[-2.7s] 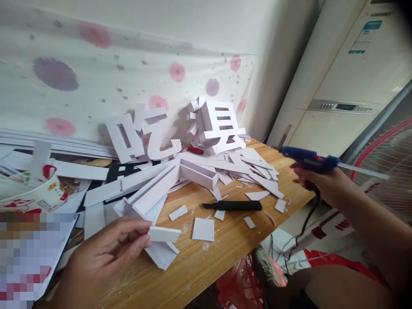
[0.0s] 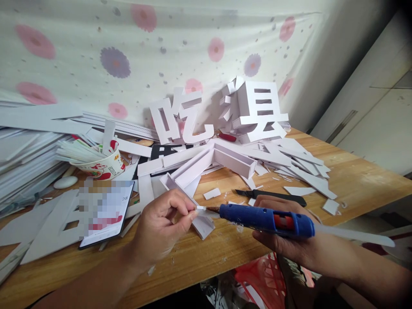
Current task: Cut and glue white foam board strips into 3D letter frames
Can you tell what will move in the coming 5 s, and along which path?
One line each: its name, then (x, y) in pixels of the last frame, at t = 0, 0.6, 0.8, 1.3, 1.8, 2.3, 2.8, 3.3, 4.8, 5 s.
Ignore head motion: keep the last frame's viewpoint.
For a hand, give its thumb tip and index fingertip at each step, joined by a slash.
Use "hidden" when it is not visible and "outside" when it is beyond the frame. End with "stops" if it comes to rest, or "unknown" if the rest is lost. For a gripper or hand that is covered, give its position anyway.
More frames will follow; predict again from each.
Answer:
blue hot glue gun: (269, 221) (277, 217) (278, 216) (270, 219) (277, 218) (283, 217) (281, 216) (286, 213) (294, 214) (294, 214)
left hand: (192, 211)/(186, 220) (189, 208)/(180, 216) (189, 208)/(181, 214) (192, 211)/(186, 221) (189, 210)/(184, 218) (191, 209)/(185, 218) (188, 209)/(183, 216) (190, 207)/(177, 210) (202, 216)/(195, 215) (202, 215)/(195, 214)
right hand: (256, 231)/(261, 235) (266, 230)/(277, 237) (269, 232)/(267, 233) (261, 232)/(262, 232) (267, 233)/(268, 234) (271, 232)/(268, 225) (271, 230)/(272, 231) (274, 227)/(269, 221) (275, 225)/(275, 232) (274, 226)/(271, 228)

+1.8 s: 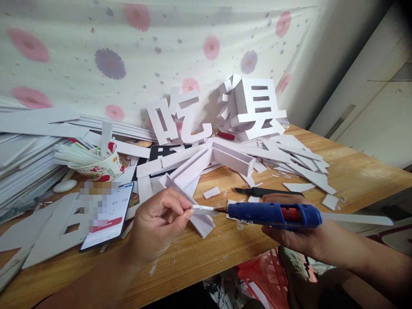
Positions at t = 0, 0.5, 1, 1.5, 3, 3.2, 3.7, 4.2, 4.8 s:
blue hot glue gun: (276, 215) (281, 213) (280, 212) (284, 210) (292, 210) (292, 210) (287, 207) (281, 208) (298, 228)
small white foam strip: (205, 209) (207, 209) (204, 208) (203, 206) (206, 206) (205, 205) (203, 202) (201, 187) (228, 184)
left hand: (188, 210)/(182, 218) (189, 208)/(184, 218) (187, 209)/(181, 215) (188, 206)/(176, 210) (201, 215)/(194, 214) (200, 214)/(193, 214) (199, 210)/(193, 210) (198, 198)/(192, 206) (223, 195)/(212, 208)
right hand: (266, 230)/(267, 231) (270, 229)/(267, 222) (270, 227)/(271, 228) (272, 224)/(267, 218) (273, 222)/(274, 229) (272, 223)/(269, 225) (268, 227)/(264, 218) (267, 226)/(267, 223) (293, 240)/(284, 233)

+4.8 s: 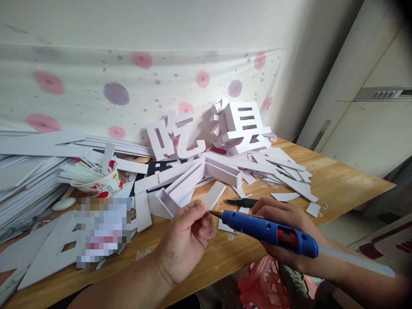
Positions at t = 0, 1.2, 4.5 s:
blue hot glue gun: (270, 232) (281, 218) (331, 181)
small white foam strip: (213, 197) (213, 199) (199, 227)
left hand: (208, 206)/(200, 218) (208, 209)/(198, 220) (190, 225)/(185, 229)
right hand: (267, 243)/(259, 237) (268, 224)/(275, 229) (331, 175)/(338, 172)

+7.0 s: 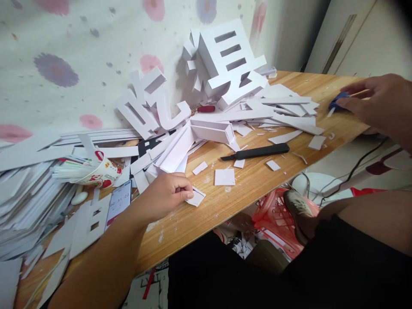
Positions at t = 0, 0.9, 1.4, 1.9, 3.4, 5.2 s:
small white foam strip: (194, 196) (193, 200) (197, 198) (198, 204) (223, 178) (212, 169)
angular white foam letter frame: (176, 149) (174, 150) (174, 150) (176, 149) (172, 120) (188, 122)
left hand: (193, 193)/(189, 201) (191, 212)/(197, 192) (200, 210)/(203, 193) (202, 222)/(206, 197) (227, 198)/(222, 168) (217, 185)/(209, 151)
right hand: (338, 103)/(341, 95) (294, 114)/(291, 106) (226, 194)/(216, 182) (205, 232)/(204, 190) (225, 194)/(219, 160) unknown

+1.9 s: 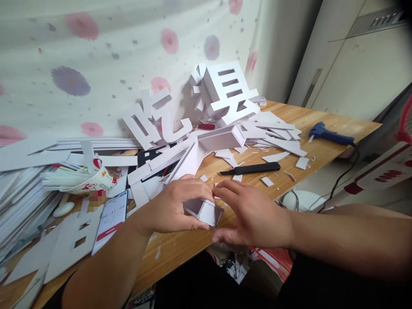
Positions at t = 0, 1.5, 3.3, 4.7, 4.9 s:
small white foam strip: (207, 213) (236, 188) (228, 179) (219, 172) (220, 173)
angular white foam letter frame: (184, 161) (190, 132) (202, 132) (171, 143) (170, 141)
left hand: (212, 230)/(215, 207) (239, 206)/(239, 179) (233, 193)/(226, 165) (225, 178)/(222, 168) (226, 183)/(226, 175)
right hand: (213, 241)/(211, 201) (237, 202)/(232, 173) (271, 248)/(259, 164) unknown

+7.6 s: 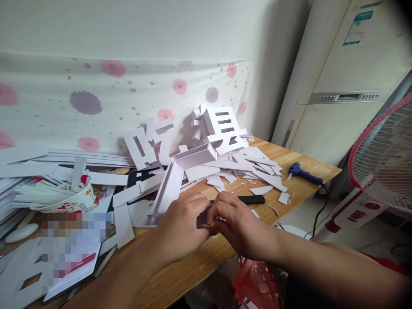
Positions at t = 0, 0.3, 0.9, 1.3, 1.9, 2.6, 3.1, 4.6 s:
small white foam strip: hidden (211, 219) (218, 232) (220, 231) (217, 227) (221, 229) (199, 230) hidden
angular white foam letter frame: (169, 187) (185, 181) (203, 190) (203, 190) (204, 189) (204, 189) (210, 200) (190, 195)
left hand: (206, 224)/(207, 224) (210, 229)/(213, 210) (221, 250)/(218, 219) (222, 247)/(221, 219) (217, 235)/(217, 213) (221, 243)/(219, 216) (198, 234)/(202, 209) (104, 192)/(115, 195)
right hand: (214, 220)/(213, 228) (232, 193)/(231, 199) (219, 217)/(217, 222) (222, 211)/(220, 217) (237, 213)/(236, 215) (224, 212)/(222, 220) (272, 197)/(273, 202) unknown

